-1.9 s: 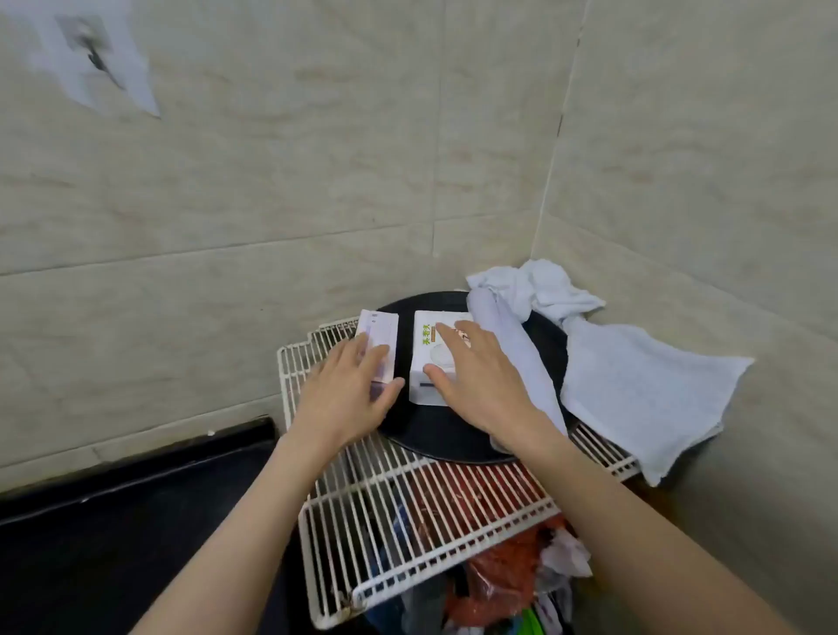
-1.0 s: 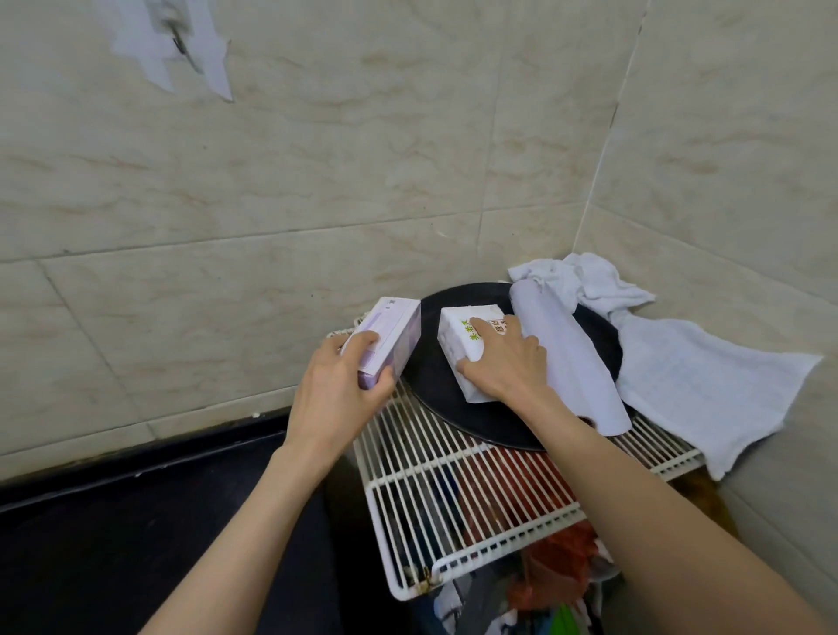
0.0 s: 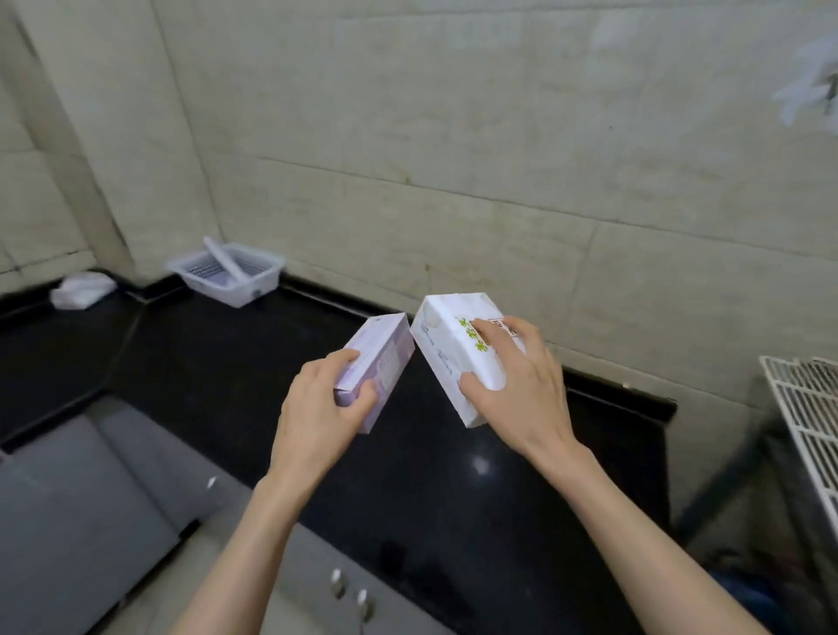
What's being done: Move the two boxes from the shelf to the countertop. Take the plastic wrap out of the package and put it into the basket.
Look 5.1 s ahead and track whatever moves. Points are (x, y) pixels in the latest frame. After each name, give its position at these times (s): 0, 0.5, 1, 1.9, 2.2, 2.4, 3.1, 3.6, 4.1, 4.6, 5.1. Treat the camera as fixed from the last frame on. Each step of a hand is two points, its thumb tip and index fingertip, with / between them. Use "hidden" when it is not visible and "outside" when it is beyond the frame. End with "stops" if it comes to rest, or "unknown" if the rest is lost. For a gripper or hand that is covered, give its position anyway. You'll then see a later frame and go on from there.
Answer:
purple and white carton: (376, 367) (113, 339) (104, 294) (81, 308) (89, 310) (83, 304) hidden hidden hidden hidden hidden
white rectangular tissue pack with green logo: (465, 354) (207, 325) (170, 279) (140, 308) (135, 311) (130, 308) hidden hidden hidden hidden hidden
left hand: (369, 383)/(359, 349) (93, 348)/(88, 324) (89, 292)/(84, 280) (79, 313)/(67, 306) (92, 315)/(85, 305) (84, 301)/(83, 294) (256, 253)/(290, 246) (494, 386)/(533, 366) (828, 453)/outside outside outside
right hand: (467, 375)/(472, 320) (193, 338)/(206, 302) (156, 279)/(169, 259) (120, 303)/(133, 290) (110, 309)/(124, 296) (116, 296)/(130, 285) (287, 264)/(322, 259) (536, 427)/(597, 407) outside outside outside

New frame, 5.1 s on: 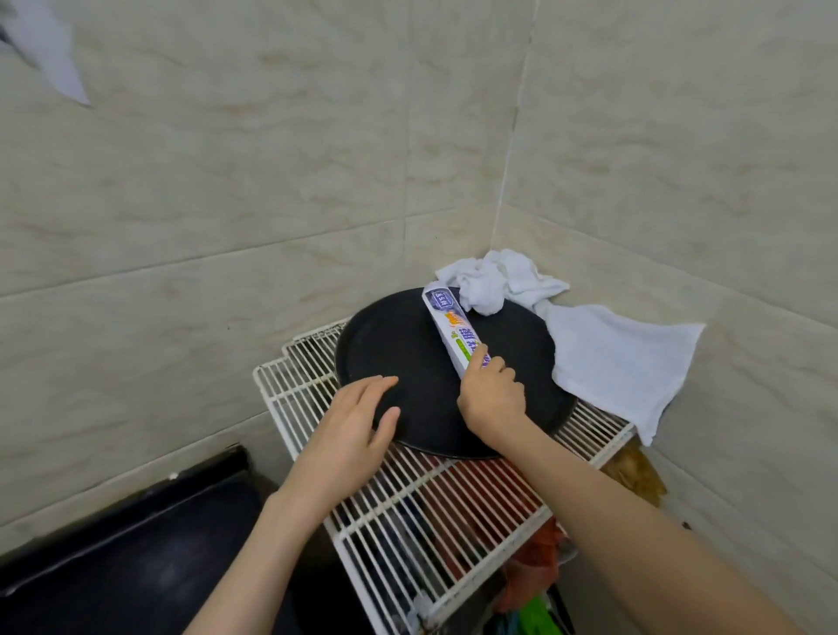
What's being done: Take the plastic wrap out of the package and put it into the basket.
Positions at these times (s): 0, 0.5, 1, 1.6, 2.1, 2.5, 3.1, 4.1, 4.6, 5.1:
thick long roll of plastic wrap: (463, 347) (265, 356) outside hidden hidden hidden hidden hidden hidden hidden
printed paper wrapper with white back: (462, 339) (250, 365) outside hidden hidden hidden hidden hidden hidden hidden
left hand: (398, 405)/(397, 367) (241, 396)/(240, 371) outside unknown
right hand: (466, 393)/(487, 341) (287, 481)/(310, 382) outside unknown

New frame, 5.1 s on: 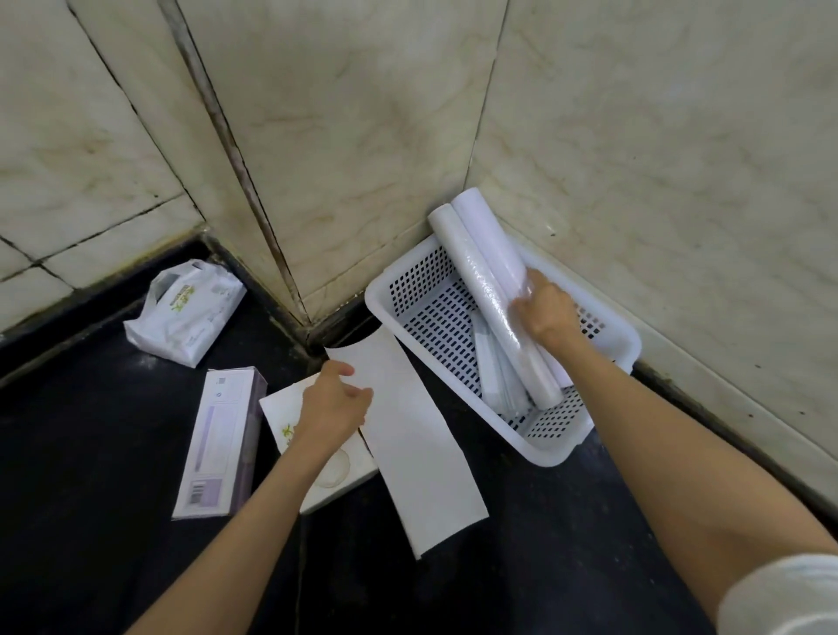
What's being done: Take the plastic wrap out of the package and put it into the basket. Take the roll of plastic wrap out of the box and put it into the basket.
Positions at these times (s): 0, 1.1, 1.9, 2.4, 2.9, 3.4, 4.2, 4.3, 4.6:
purple and white carton: (220, 443) (223, 405) outside (397, 593) (397, 630) (430, 625) (426, 567) (422, 562) (424, 556)
printed paper wrapper with white back: (412, 439) (399, 424) stops
left hand: (368, 387)/(353, 369) (218, 475)/(162, 397) outside (305, 597)/(351, 497) (182, 498)/(138, 499) outside outside/(390, 556) outside/(374, 574) (361, 632)/(380, 564)
right hand: (522, 305)/(525, 277) (274, 454)/(293, 419) outside outside/(370, 543) outside/(358, 602) outside/(404, 551) outside/(405, 570) outside/(398, 595) outside/(394, 589)

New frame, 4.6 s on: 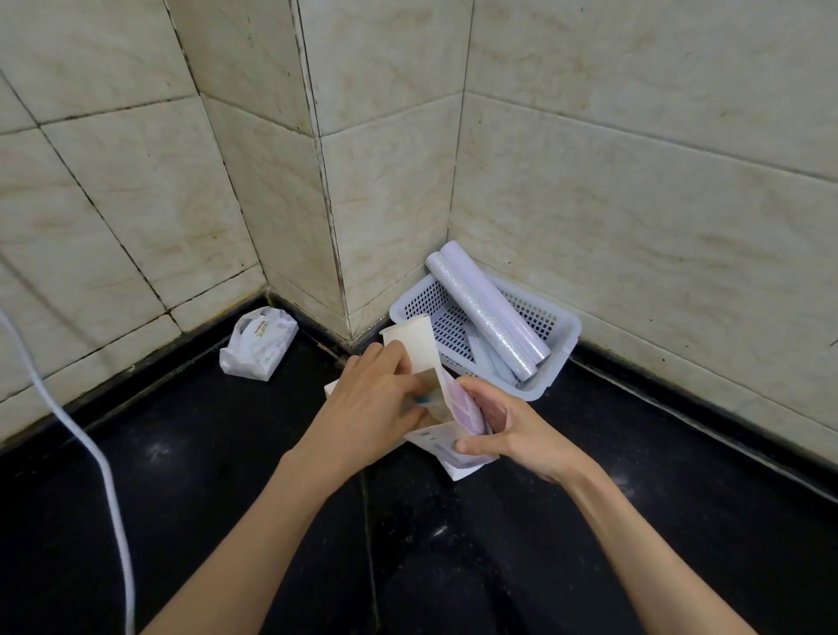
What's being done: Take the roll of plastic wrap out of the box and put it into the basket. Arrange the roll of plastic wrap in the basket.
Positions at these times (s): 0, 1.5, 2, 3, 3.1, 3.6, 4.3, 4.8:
purple and white carton: (456, 422) (471, 444) stops
white rectangular tissue pack with green logo: (375, 419) (375, 419) (375, 419) (375, 419) (375, 419) (345, 418) (309, 402) (263, 328)
short white roll of plastic wrap: hidden (415, 389) (479, 339) (476, 358) stops
left hand: (432, 401)/(435, 381) (389, 368)/(392, 371) (458, 313)/(459, 317) (386, 387)/(384, 360) (363, 407)/(350, 369) (343, 411)/(317, 397) (310, 413)/(272, 368) (262, 341)/(238, 306)
right hand: (458, 450)/(443, 397) (493, 412)/(499, 397) (487, 342)/(485, 336) (431, 369)/(429, 358) (399, 401)/(401, 386) (357, 403)/(350, 403) (323, 384)/(314, 394) (305, 324)/(305, 328)

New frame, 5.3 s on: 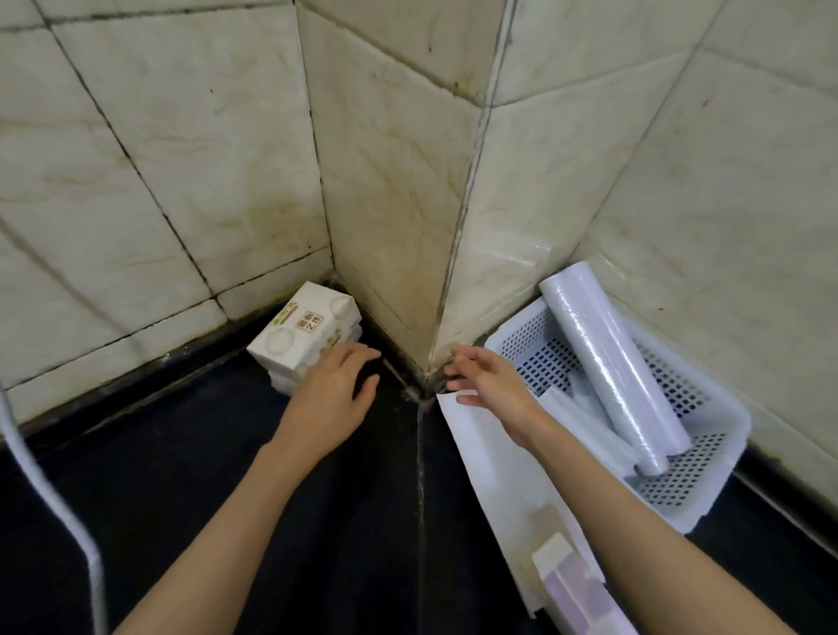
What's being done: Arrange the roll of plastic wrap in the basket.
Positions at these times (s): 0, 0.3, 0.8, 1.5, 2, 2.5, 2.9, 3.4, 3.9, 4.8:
thick long roll of plastic wrap: (628, 357) (628, 357) (620, 349) (660, 326) (617, 342) (600, 349) (608, 362) stops
thin long roll of plastic wrap: (604, 376) (604, 376) (604, 376) (618, 350) (623, 348) stops
clear plastic packet: (592, 403) (592, 403) (592, 403) (592, 403) (592, 403) (592, 403) (592, 403) (589, 412) (565, 380) (543, 329)
left hand: (377, 377)/(379, 348) (516, 396)/(522, 372) (578, 366)/(606, 343) (607, 360)/(602, 332) (592, 336)/(611, 317) (566, 349)/(567, 341) (573, 383)/(584, 385) (607, 404)/(582, 401) (552, 358)/(545, 356) (519, 316)/(517, 307)
right hand: (458, 356)/(449, 351) (598, 368)/(589, 356) (630, 376)/(639, 365) (667, 363)/(683, 342) (625, 373)/(634, 360) (616, 394)/(638, 356) (626, 419)/(615, 416) (596, 447)/(602, 438) (603, 457)/(598, 449) (619, 430)/(608, 428)

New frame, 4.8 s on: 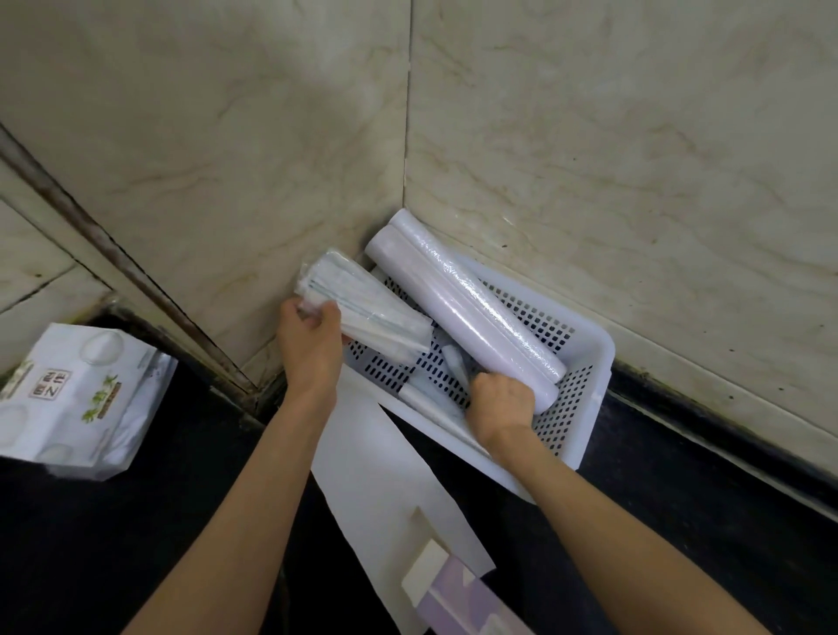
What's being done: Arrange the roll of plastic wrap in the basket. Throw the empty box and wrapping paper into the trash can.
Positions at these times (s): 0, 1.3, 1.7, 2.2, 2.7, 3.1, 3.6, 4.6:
purple and white carton: (467, 605) (467, 605) (467, 605) (467, 605) outside (355, 616) (335, 605) (300, 584)
white rectangular tissue pack with green logo: (69, 393) (69, 393) (69, 393) (69, 393) (69, 393) (69, 393) (81, 381) (40, 418)
printed paper wrapper with white back: (386, 491) (386, 491) (386, 491) (386, 491) (360, 486) (346, 532) stops
clear plastic packet: (367, 308) (461, 399) (452, 391) (465, 399) stops
crumpled open white tissue pack: (131, 429) (131, 429) (131, 429) (131, 429) (131, 429) (131, 429) (131, 429) (55, 418)
left hand: (331, 301)/(324, 290) (435, 370)/(431, 363) (443, 390)/(418, 414) (354, 475)/(361, 435) (337, 573)/(313, 509) (260, 591)/(249, 550) (83, 430)/outside (68, 459)/outside
right hand: (486, 392)/(478, 390) (485, 409)/(474, 392) (477, 415)/(464, 418) (477, 480)/(462, 454) (425, 616)/(442, 536) (310, 535)/(337, 463) (148, 427)/(179, 413) (149, 401)/(142, 415)

